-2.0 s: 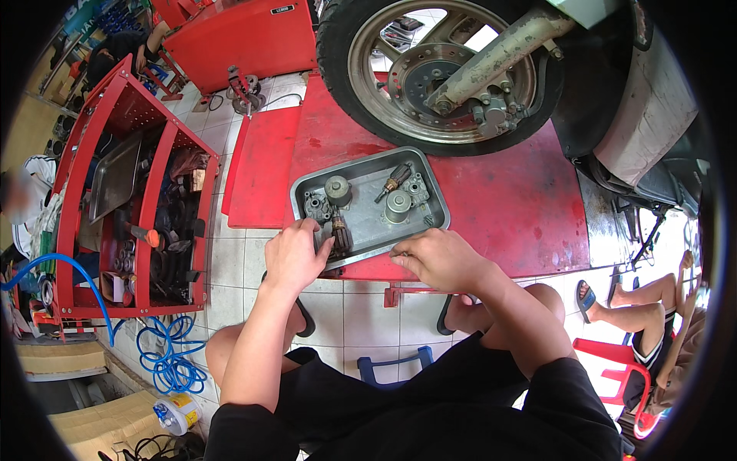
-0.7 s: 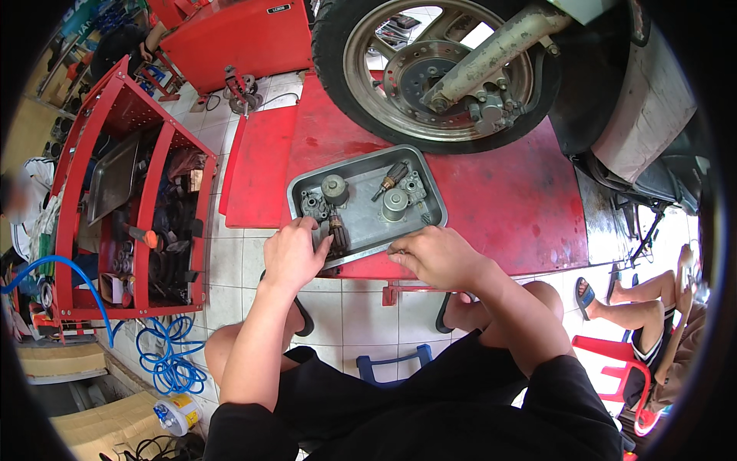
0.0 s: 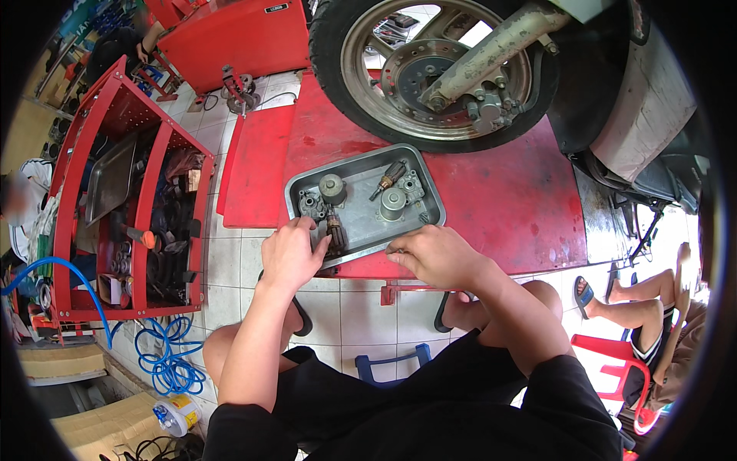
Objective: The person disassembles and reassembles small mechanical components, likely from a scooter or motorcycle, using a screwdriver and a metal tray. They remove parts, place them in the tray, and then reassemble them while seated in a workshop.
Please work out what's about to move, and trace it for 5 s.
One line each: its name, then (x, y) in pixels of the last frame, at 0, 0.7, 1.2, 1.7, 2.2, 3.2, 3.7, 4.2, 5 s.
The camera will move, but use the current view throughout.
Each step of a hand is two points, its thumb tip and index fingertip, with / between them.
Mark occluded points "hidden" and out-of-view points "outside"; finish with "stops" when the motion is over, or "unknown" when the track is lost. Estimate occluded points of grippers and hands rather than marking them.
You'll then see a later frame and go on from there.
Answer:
cylindrical metal motor housing: (393, 204) (393, 204) (391, 199) (327, 187) (251, 214) (349, 233) (367, 236) (364, 236) (357, 251)
motor armature with shaft: (389, 179) (389, 179) (389, 179) (389, 179) (397, 173) (373, 221) (372, 231) (368, 236) (359, 253)
thin black screwdriver shaft: (414, 247) (449, 243) (459, 217) (466, 196) (402, 191) (419, 220) (407, 242) (397, 271) (395, 293)
left hand: (326, 240)/(310, 230) (364, 232)/(348, 204) (394, 214)/(383, 187) (299, 188)/(319, 190) (284, 211)/(276, 199) (373, 242)/(361, 225) (386, 250)/(375, 232) (385, 251)/(375, 231) (375, 268)/(369, 245)

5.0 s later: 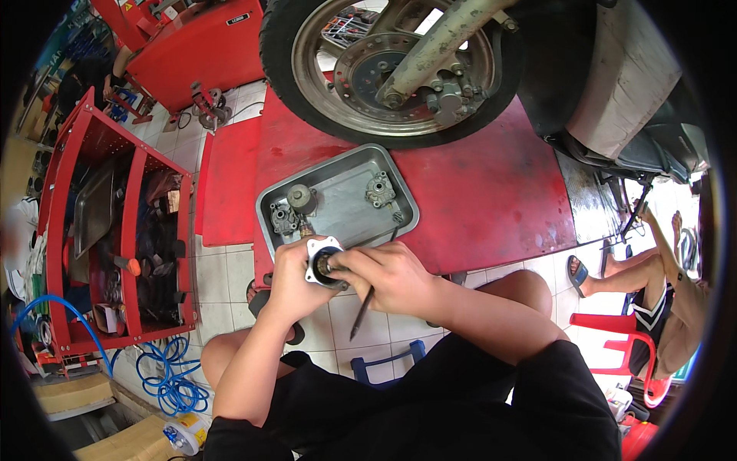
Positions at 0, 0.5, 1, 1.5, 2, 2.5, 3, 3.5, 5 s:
cylindrical metal motor housing: (324, 262) (290, 241) (301, 240) (316, 242) (313, 243) (319, 247) (311, 245) (313, 249) (314, 239)
motor armature with shaft: (326, 264) (292, 238) (302, 234) (324, 237) (320, 239) hidden hidden hidden hidden
cast metal motor end cap: (380, 191) (377, 193) (373, 192) (347, 210) (333, 227) (333, 242) (324, 243) (325, 247) (326, 236)
thin black screwdriver shaft: (367, 300) (404, 188) (385, 172) (388, 199) (383, 200) (377, 221) (375, 221) (381, 230) hidden
left hand: (347, 275)/(338, 253) (314, 243)/(304, 235) (323, 241)/(302, 228) (330, 251)/(305, 230) (327, 255)/(303, 236) (339, 259)/(313, 242) (328, 250)/(307, 240) (332, 256)/(309, 240) (324, 247)/(311, 231)
right hand: (343, 278)/(340, 262) (377, 193)/(392, 186) (374, 195)/(385, 184) (357, 201)/(351, 202) (345, 231)/(338, 208) (351, 248)/(339, 228) (338, 251)/(335, 228) (340, 253)/(335, 232) (336, 235)/(348, 228)

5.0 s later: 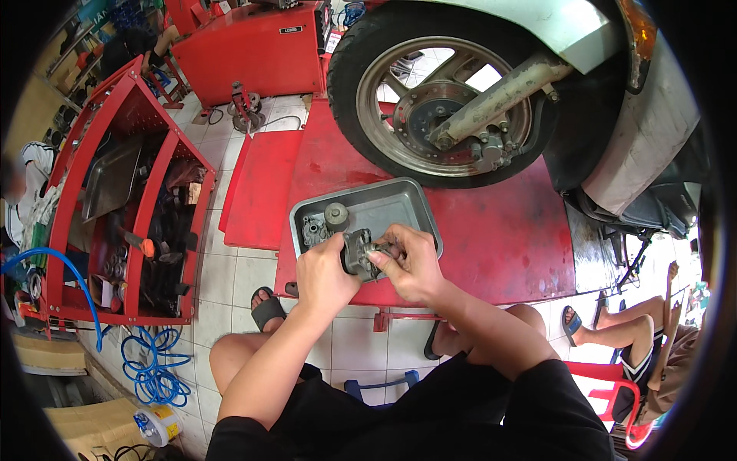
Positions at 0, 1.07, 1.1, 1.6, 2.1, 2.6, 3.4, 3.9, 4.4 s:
cylindrical metal motor housing: (349, 256) (339, 256) (337, 257) (348, 255) (354, 260) (356, 260) (361, 267) stops
cast metal motor end cap: (363, 255) (357, 255) (356, 257) (364, 252) (370, 259) (371, 258) (375, 265) (378, 266) (380, 270)
thin black screwdriver shaft: hidden (394, 268) (393, 265) (402, 238) (411, 236) (399, 265) (414, 239) (399, 243) (408, 267)
left hand: (357, 265)/(347, 248) (370, 272)/(353, 247) (371, 273)/(354, 248) (359, 265)/(350, 245) (351, 266)/(354, 242) (354, 269)/(354, 244) (358, 271)/(361, 247) (359, 272)/(364, 248) (378, 282)/(363, 259)
right hand: (373, 255)/(385, 251) (367, 273)/(379, 235) (369, 282)/(375, 231) (357, 282)/(385, 248) (362, 267)/(385, 250) (375, 295)/(378, 224) (369, 267)/(390, 255) (371, 253)/(388, 256) (388, 308)/(375, 244)

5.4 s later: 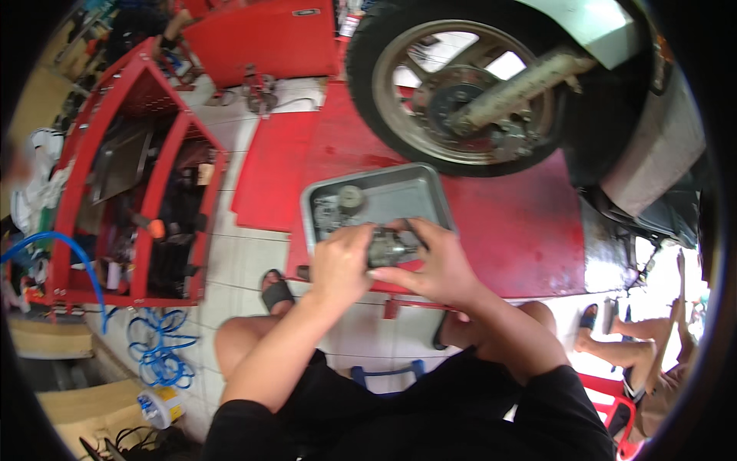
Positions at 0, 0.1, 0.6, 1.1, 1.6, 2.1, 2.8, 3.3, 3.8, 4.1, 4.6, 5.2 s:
cylindrical metal motor housing: (372, 248) (378, 247) (377, 247) (372, 259) (370, 257) (371, 255) (372, 254) (371, 256) (343, 235) (353, 245) (355, 252) (358, 280)
cast metal motor end cap: (389, 247) (396, 245) (394, 246) (387, 259) (385, 256) (389, 255) (387, 253) (387, 256) (363, 237) (374, 245) (377, 253) (379, 286)
thin black screwdriver shaft: (417, 236) (417, 239) (416, 233) (403, 273) (397, 273) (395, 274) (397, 271) (397, 273) (410, 255) (407, 261) (402, 267) (403, 297)
left hand: (372, 259)/(375, 230) (372, 259)/(373, 235) (374, 262)/(377, 231) (373, 273)/(368, 240) (385, 268)/(365, 247) (375, 270)/(368, 241) (379, 266)/(371, 240) (377, 269)/(371, 241) (380, 249)/(360, 222) (377, 256)/(364, 221) (383, 264)/(369, 235) (370, 316)/(379, 275)
right hand: (379, 278)/(399, 227) (381, 276)/(399, 229) (383, 276)/(399, 227) (395, 289)/(378, 236) (392, 290)/(378, 227) (392, 290)/(380, 226) (392, 288)/(379, 226) (390, 289)/(380, 227) (391, 271)/(397, 209) (380, 282)/(392, 223) (396, 281)/(383, 237) (414, 284)/(377, 286)

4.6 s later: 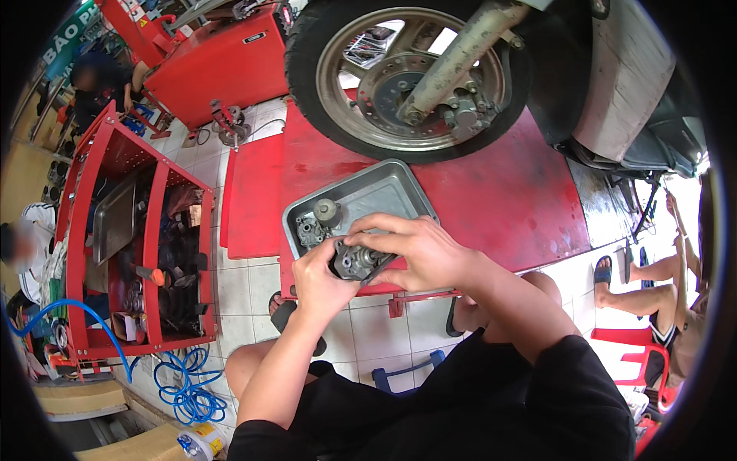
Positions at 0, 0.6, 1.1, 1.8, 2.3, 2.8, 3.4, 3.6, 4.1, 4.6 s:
cylindrical metal motor housing: (339, 262) (349, 288) (350, 284) (354, 283) (355, 284) (354, 285) (325, 264) (328, 265) (342, 274) (347, 272)
cast metal motor end cap: (357, 259) (367, 290) (369, 285) (371, 286) (372, 286) (372, 288) (344, 262) (346, 262) (358, 273) (364, 269)
thin black screwdriver shaft: (381, 269) (390, 297) (390, 293) (378, 277) (375, 275) (373, 278) (388, 256) (386, 268) (395, 279) (401, 283)
left hand: (369, 267)/(348, 243) (367, 320)/(369, 278) (372, 309)/(371, 278) (368, 313)/(372, 282) (373, 312)/(375, 284) (370, 309)/(370, 283) (354, 260)/(334, 235) (346, 258)/(332, 237) (348, 262)/(345, 244) (349, 260)/(347, 243)
right hand: (380, 283)/(356, 244) (400, 281)/(360, 291) (400, 289)/(358, 282) (392, 311)/(353, 272) (392, 309)/(356, 270) (393, 309)/(354, 272) (376, 288)/(360, 226) (369, 293)/(352, 226) (371, 289)/(354, 241) (376, 284)/(360, 241)

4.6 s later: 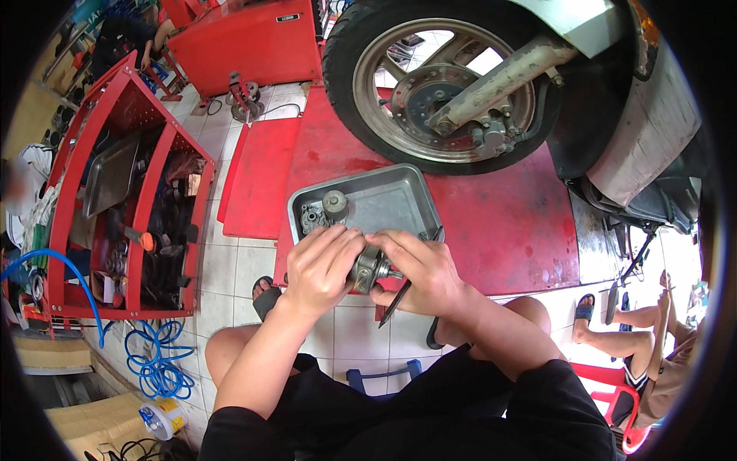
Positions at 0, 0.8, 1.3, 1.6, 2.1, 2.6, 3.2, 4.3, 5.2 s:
cylindrical metal motor housing: (352, 267) (357, 260) (356, 261) (350, 253) (348, 250) (371, 271) (331, 250) (340, 273) (357, 252)
cast metal motor end cap: (370, 267) (372, 261) (372, 260) (367, 250) (358, 238) (363, 241) (308, 224) (321, 244) (342, 223)
thin black screwdriver shaft: (405, 287) (403, 263) (403, 260) (395, 245) (399, 235) (405, 228) (442, 226) (439, 225) (422, 213)
left hand: (355, 256)/(358, 238) (357, 266)/(361, 240) (360, 270)/(361, 242) (369, 271)/(359, 246) (377, 261)/(367, 245) (355, 244)/(376, 230) (313, 234)/(325, 207) (323, 265)/(344, 228) (298, 214)/(351, 207)
right hand: (379, 284)/(373, 238) (378, 286)/(372, 234) (375, 287)/(371, 235) (373, 281)/(375, 216) (368, 270)/(393, 257) (376, 260)/(398, 256) (429, 232)/(429, 225) (427, 229)/(425, 225) (395, 227)/(399, 220)

